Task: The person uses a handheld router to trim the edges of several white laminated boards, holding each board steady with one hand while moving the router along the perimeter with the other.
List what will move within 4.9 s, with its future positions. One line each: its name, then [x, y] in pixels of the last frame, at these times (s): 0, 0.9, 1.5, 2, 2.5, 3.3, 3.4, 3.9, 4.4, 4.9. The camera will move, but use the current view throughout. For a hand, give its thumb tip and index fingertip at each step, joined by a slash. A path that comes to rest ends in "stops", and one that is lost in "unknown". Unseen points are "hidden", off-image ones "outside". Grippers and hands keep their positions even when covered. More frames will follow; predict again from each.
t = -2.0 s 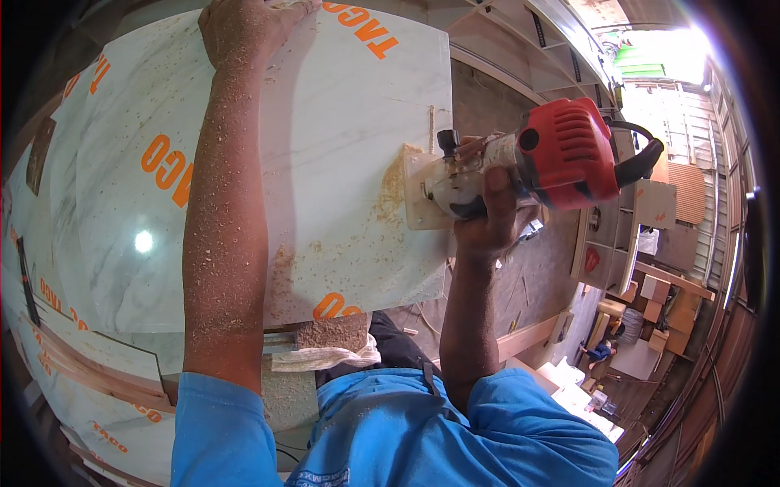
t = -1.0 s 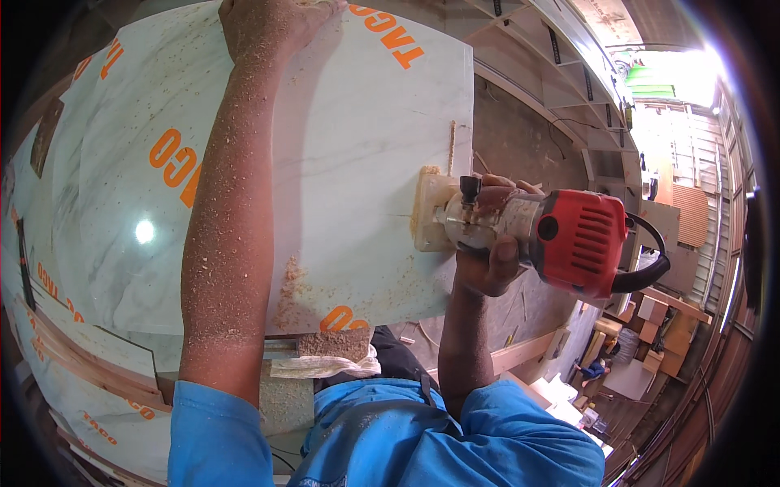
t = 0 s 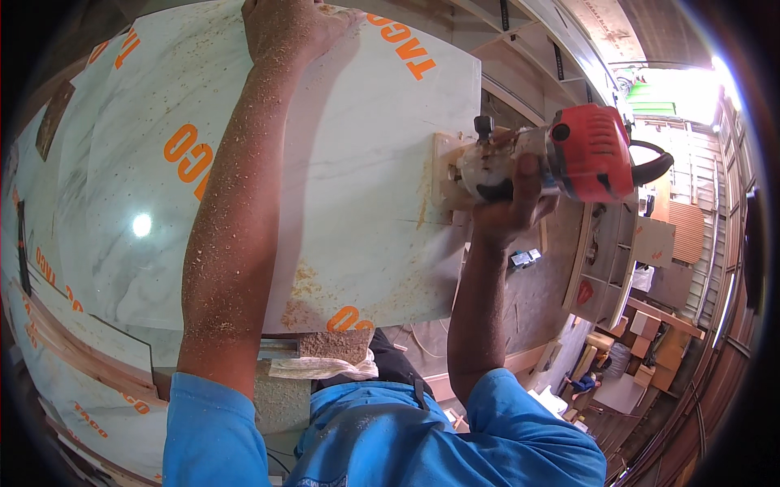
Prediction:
red and silver handheld trim router: [545, 162] [547, 137] [543, 218] [546, 126] [544, 204] [541, 229] [542, 221] [545, 191] [548, 120] [547, 113]
left hand: [349, 17]/[313, 12] [351, 10]/[319, 10] [345, 1]/[313, 8] [335, 4]/[307, 7] outside/[306, 7] outside/[308, 3] outside outside [344, 1]/[317, 2] outside
right hand: [519, 156]/[528, 141] [515, 124]/[532, 119] [506, 222]/[535, 181] [512, 121]/[522, 111] [510, 207]/[515, 172] [521, 240]/[505, 187] [525, 234]/[504, 182] [528, 201]/[506, 160] [528, 113]/[526, 100] [530, 103]/[519, 90]

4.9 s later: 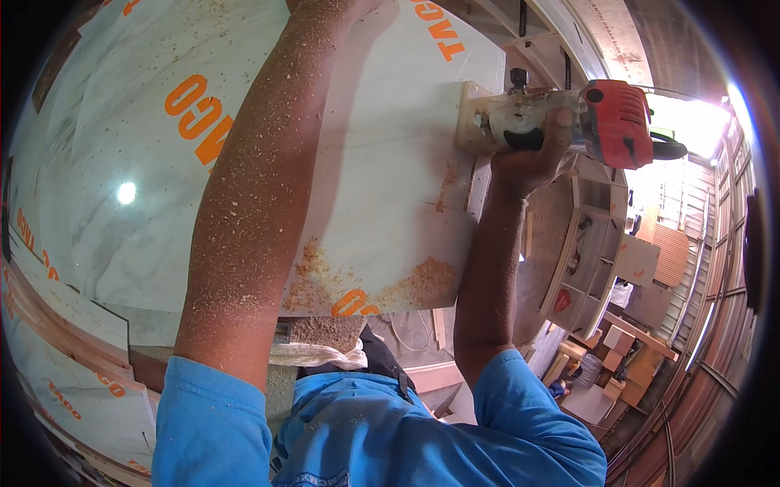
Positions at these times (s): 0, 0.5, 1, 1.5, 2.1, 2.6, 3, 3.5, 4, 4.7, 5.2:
red and silver handheld trim router: [573, 123] [568, 213] [564, 216] [574, 134] [574, 119] [628, 265] [545, 306] [522, 266] [533, 258] [534, 273] [518, 299]
white marble-pattern laminated board with orange TACO logos: [311, 128] [311, 128] [311, 128] [311, 128] [311, 128] [315, 122] [300, 126] [322, 124] [265, 239] [187, 251] [77, 372]
left hand: outside outside outside outside outside outside [399, 234]/[388, 181] [404, 241]/[402, 227] [297, 358]/[301, 340] [180, 358]/[210, 341] [117, 466]/[126, 459]
right hand: [560, 111]/[549, 96] [547, 219]/[536, 177] [547, 222]/[535, 174] [560, 128]/[550, 105] [558, 112]/[548, 94] [628, 275]/[623, 239] [546, 304]/[535, 298] [529, 257]/[518, 248] [539, 249]/[529, 240] [532, 252]/[521, 239] [533, 289]/[523, 276]

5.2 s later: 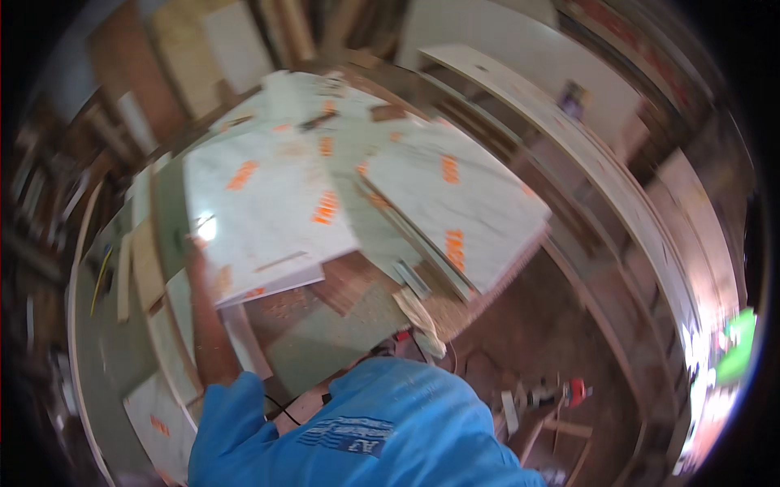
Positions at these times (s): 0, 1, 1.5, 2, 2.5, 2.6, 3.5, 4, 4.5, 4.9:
red and silver handheld trim router: [555, 394] [513, 477] [571, 400] [597, 306] [581, 275] [579, 273] [576, 273] stops
white marble-pattern laminated board with orange TACO logos: [266, 205] [251, 195] stops
white marble-pattern laminated board with orange TACO logos: [453, 201] [462, 205] [486, 225] stops
left hand: [189, 244]/[185, 261] [402, 162]/[372, 153] [433, 184]/[403, 171] [510, 193]/[503, 174] [531, 197]/[520, 176] stops
right hand: [568, 381]/[563, 377] [524, 476]/[516, 468] [574, 395]/[564, 391] [587, 296]/[594, 297] [574, 268]/[572, 266] [570, 267]/[572, 265] [566, 269]/[564, 267] [559, 270]/[565, 266] [561, 269]/[563, 267] [557, 265]/[569, 267]

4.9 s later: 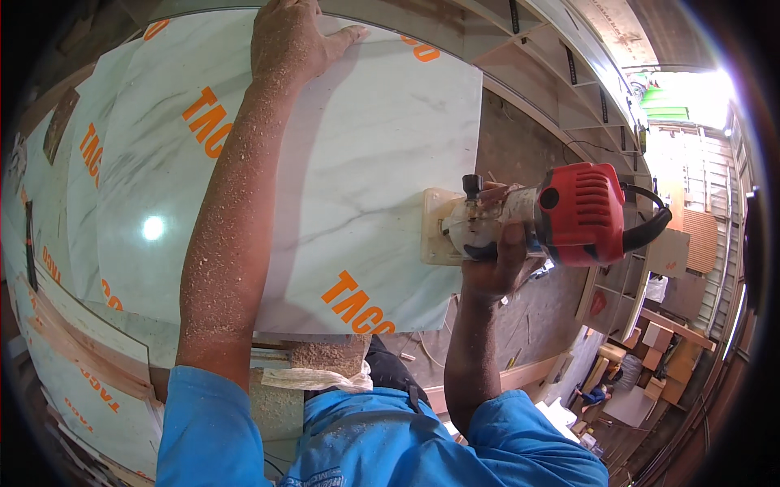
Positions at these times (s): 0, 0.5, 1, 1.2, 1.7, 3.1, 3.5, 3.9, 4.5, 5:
red and silver handheld trim router: [536, 220] [543, 193] [546, 143] [547, 130] [545, 119] [541, 165] [539, 212] [541, 193] [544, 124] [546, 168]
right hand: [502, 221]/[521, 187] [508, 190]/[505, 171] [522, 132]/[527, 124] [521, 118]/[530, 110] [528, 110]/[527, 103] [520, 154]/[527, 141] [522, 212]/[511, 187] [502, 191]/[508, 172] [526, 116]/[527, 106] [520, 156]/[526, 144]

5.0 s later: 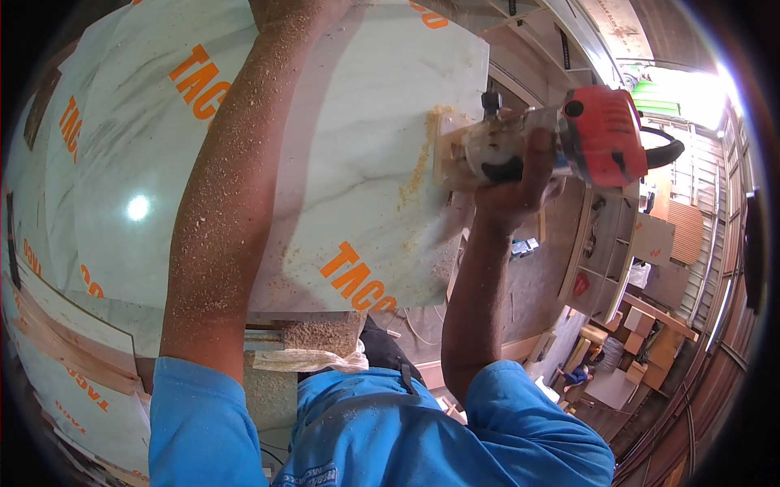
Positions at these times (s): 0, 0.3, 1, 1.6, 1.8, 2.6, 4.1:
red and silver handheld trim router: [557, 144] [557, 185] [555, 202] [545, 219] [555, 190] [562, 110] [547, 203]
right hand: [533, 129]/[536, 119] [532, 175]/[519, 161] [541, 207]/[517, 168] [526, 229]/[517, 174] [531, 198]/[526, 154] [546, 101]/[544, 86] [517, 214]/[534, 159]

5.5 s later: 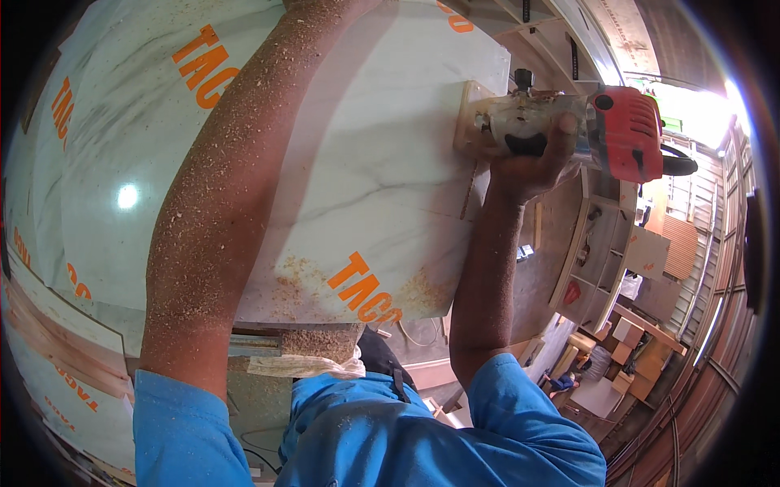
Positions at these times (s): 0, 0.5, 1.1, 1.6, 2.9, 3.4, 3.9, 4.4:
red and silver handheld trim router: [583, 129] [585, 137] [579, 212] [574, 236] [582, 134] [580, 131] [620, 130] [563, 256]
white marble-pattern laminated board with orange TACO logos: [295, 130] [295, 130] [295, 130] [295, 130] [295, 130] [295, 130] [302, 133] [311, 132]
left hand: outside outside outside outside outside outside outside [388, 249]/[346, 224]
right hand: [564, 118]/[561, 100] [571, 125]/[559, 104] [568, 217]/[554, 171] [545, 245]/[548, 190] [562, 120]/[551, 107] [553, 115]/[557, 105] [615, 116]/[605, 106] [568, 250]/[555, 245]

